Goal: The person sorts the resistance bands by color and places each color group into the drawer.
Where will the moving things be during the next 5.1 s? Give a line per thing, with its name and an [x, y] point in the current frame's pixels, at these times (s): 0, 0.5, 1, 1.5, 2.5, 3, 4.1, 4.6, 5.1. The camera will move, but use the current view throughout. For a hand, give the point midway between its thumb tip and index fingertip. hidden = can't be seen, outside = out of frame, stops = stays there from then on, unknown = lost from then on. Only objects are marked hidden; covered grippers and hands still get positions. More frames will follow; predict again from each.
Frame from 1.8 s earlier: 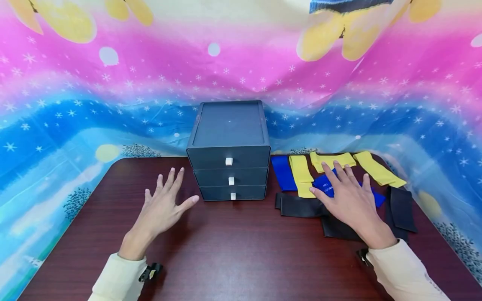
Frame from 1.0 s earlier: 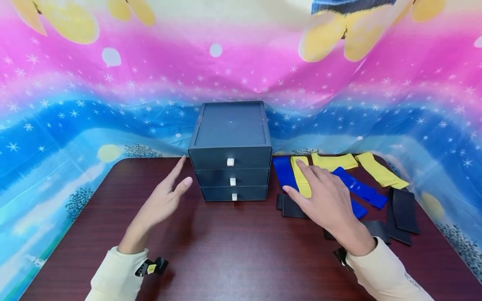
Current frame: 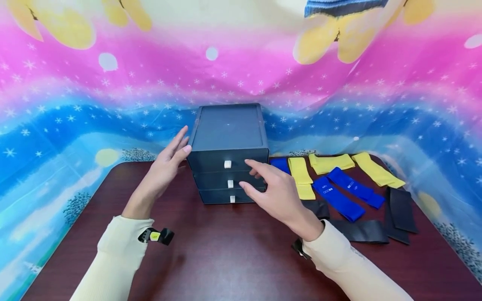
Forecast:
dark gray plastic drawer with white knob: [227, 161] [227, 161] [227, 160] [227, 159] [227, 171] [226, 181] stops
right hand: [245, 174] [229, 169] [225, 168] [227, 166] [226, 186] [224, 204] [239, 213] [273, 207] [308, 197]

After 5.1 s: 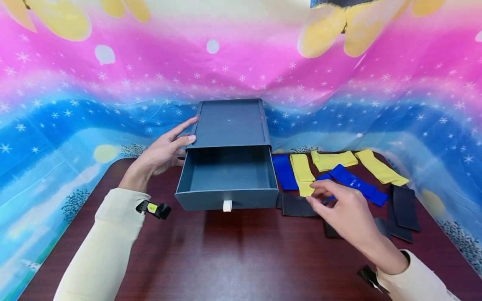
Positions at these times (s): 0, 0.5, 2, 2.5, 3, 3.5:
black resistance band: [298, 207] [298, 207] [302, 204] [299, 201] [295, 195] [290, 185]
right hand: [311, 196] [319, 198] [324, 204] [318, 197] [314, 194] [313, 185]

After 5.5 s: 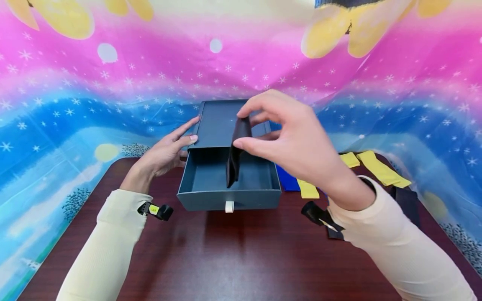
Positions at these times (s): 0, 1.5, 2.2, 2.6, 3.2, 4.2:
black resistance band: [237, 153] [210, 165] [231, 178] [236, 180] stops
right hand: [237, 132] [221, 150] [247, 167] [253, 170] [270, 167] [329, 187]

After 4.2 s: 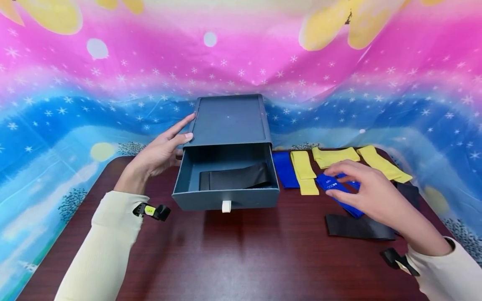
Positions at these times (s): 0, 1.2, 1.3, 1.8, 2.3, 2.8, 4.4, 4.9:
black resistance band: [358, 227] [358, 227] [358, 227] [361, 227] [360, 225] [353, 219] [315, 140] [279, 139]
right hand: [328, 185] [375, 225] [376, 227] [384, 231] [385, 226] [374, 212] [337, 126] unknown

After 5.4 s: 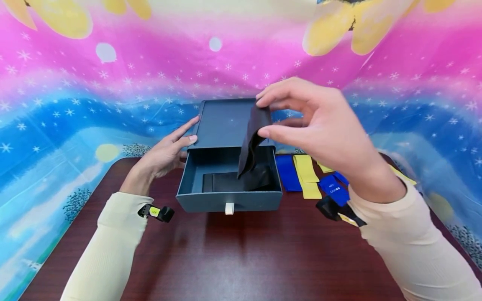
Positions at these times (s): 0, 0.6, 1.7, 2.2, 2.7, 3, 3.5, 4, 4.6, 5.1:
black resistance band: [252, 140] [205, 163] [228, 178] [233, 181] stops
right hand: [263, 118] [204, 149] [245, 173] [252, 174] [262, 169] [266, 168] [289, 162] [321, 163] [379, 170] [401, 182]

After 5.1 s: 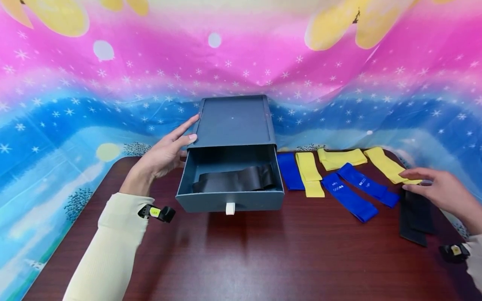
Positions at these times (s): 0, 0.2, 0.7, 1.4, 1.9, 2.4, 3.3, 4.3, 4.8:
pair of black resistance bands: [416, 216] [416, 216] [416, 216] [411, 221] [406, 223] [398, 219] hidden [323, 137] hidden
right hand: [406, 180] [411, 184] [414, 188] [417, 191] [416, 196] [414, 192] [396, 160] [340, 110] unknown

